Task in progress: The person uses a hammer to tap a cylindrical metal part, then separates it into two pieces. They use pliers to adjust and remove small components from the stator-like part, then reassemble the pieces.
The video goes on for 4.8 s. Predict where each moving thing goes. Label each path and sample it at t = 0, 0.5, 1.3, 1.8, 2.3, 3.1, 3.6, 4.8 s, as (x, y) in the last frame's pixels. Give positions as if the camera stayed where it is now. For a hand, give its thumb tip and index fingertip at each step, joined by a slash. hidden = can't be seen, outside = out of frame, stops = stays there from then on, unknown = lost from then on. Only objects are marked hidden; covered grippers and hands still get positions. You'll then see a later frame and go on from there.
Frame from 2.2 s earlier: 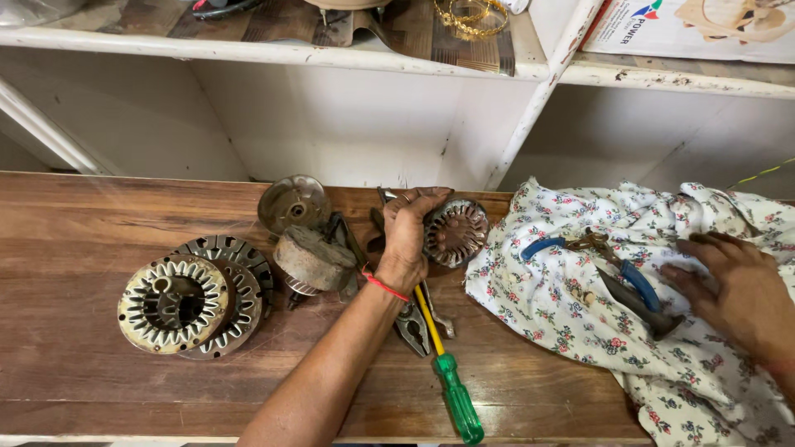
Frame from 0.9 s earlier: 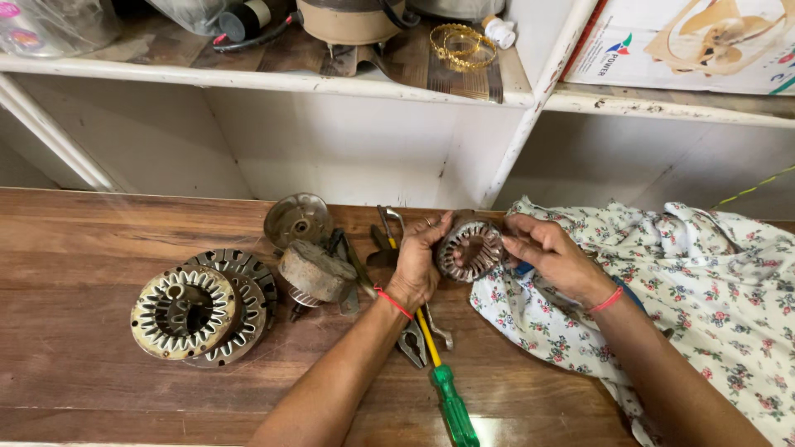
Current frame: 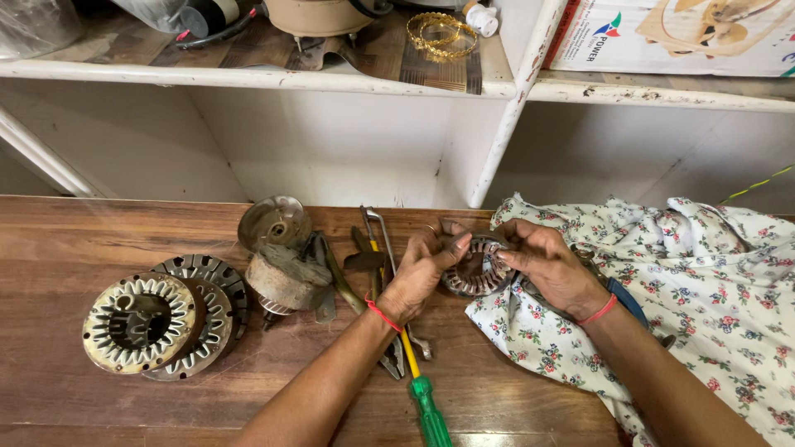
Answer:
left hand: (468, 241)/(469, 238) (454, 232)/(459, 238) (460, 265)/(457, 240) (474, 272)/(466, 246) stops
right hand: (502, 257)/(490, 239) (499, 261)/(486, 238) (502, 254)/(492, 238) (484, 262)/(486, 246) (492, 257)/(494, 254) (488, 262)/(490, 252) (494, 261)/(495, 255) (488, 263)/(493, 261)

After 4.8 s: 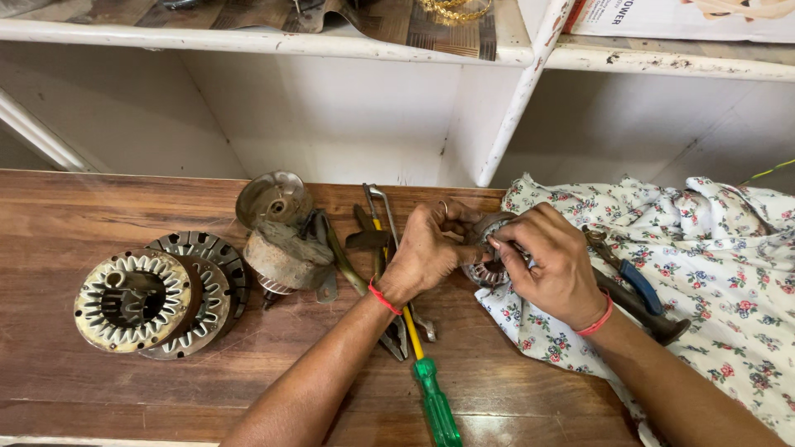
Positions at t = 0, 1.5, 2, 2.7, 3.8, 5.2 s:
small round slotted metal stator: (493, 250) (493, 251) (495, 252) (483, 249) (480, 260) (493, 245)
left hand: (485, 258)/(477, 224) (486, 256)/(477, 224) (486, 256)/(474, 215) (475, 250)/(464, 225) (447, 190)/(445, 207) (466, 248)/(468, 227)
right hand: (499, 243)/(505, 240) (496, 245)/(501, 238) (503, 246)/(505, 246) (465, 294)/(484, 202) (477, 306)/(480, 215) (475, 284)/(499, 196)

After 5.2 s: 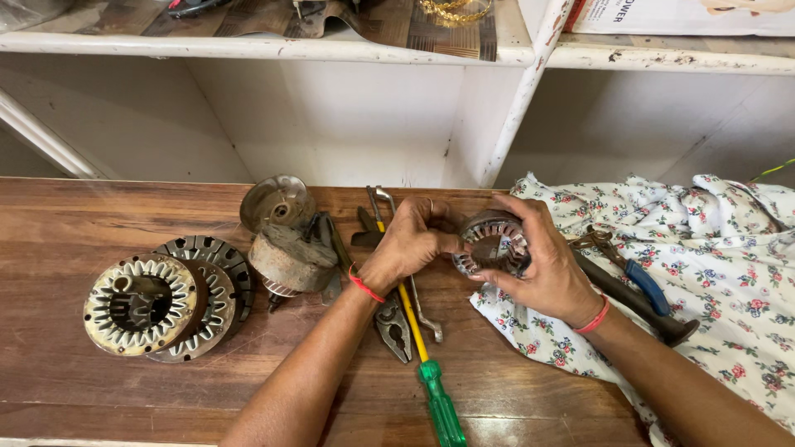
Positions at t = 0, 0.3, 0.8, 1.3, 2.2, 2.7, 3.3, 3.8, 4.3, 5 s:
blue-handled cutting pliers: (609, 250) (609, 250) (584, 239) (602, 221) (501, 222) (509, 213) (509, 225) (503, 230) (505, 232) (526, 220)
left hand: (466, 250)/(467, 228) (472, 254)/(472, 229) (470, 240)/(462, 212) (471, 263)/(458, 211) (474, 267)/(468, 223) stops
right hand: (475, 285)/(497, 197) (502, 249)/(498, 209) (596, 247)/(604, 224) (645, 248)/(661, 223) (504, 258)/(501, 268) (516, 247)/(516, 237) (511, 250)/(516, 242) (511, 253)/(516, 249) (511, 254)/(510, 241) (522, 243)/(531, 246)

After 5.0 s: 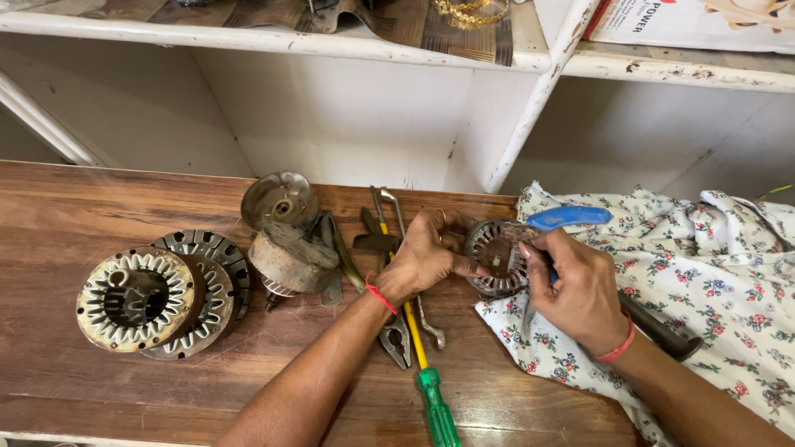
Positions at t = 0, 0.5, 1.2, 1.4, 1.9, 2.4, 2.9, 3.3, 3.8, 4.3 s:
small round slotted metal stator: (498, 258) (499, 257) (497, 256) (497, 256) (506, 261) (504, 259) (505, 259) (499, 256) (505, 256) (529, 248)
blue-handled cutting pliers: (537, 230) (524, 230) (520, 233) (508, 245) (523, 236) (516, 241) (521, 227) (536, 237) (570, 234) (634, 285)
left hand: (482, 273)/(474, 233) (487, 273)/(476, 235) (487, 272)/(477, 235) (485, 272)/(477, 236) (490, 275)/(486, 238) (490, 273)/(485, 237) (485, 270)/(483, 235) (485, 261)/(483, 225) (482, 260)/(485, 222) (465, 200)/(457, 182)
right hand: (527, 250)/(536, 254) (522, 252)/(530, 250) (520, 252)/(529, 251) (514, 252)/(520, 250) (525, 260)/(532, 246) (527, 260)/(524, 239) (525, 257)/(528, 252) (529, 253)/(528, 241) (570, 247)/(581, 246) (499, 296)/(529, 204)

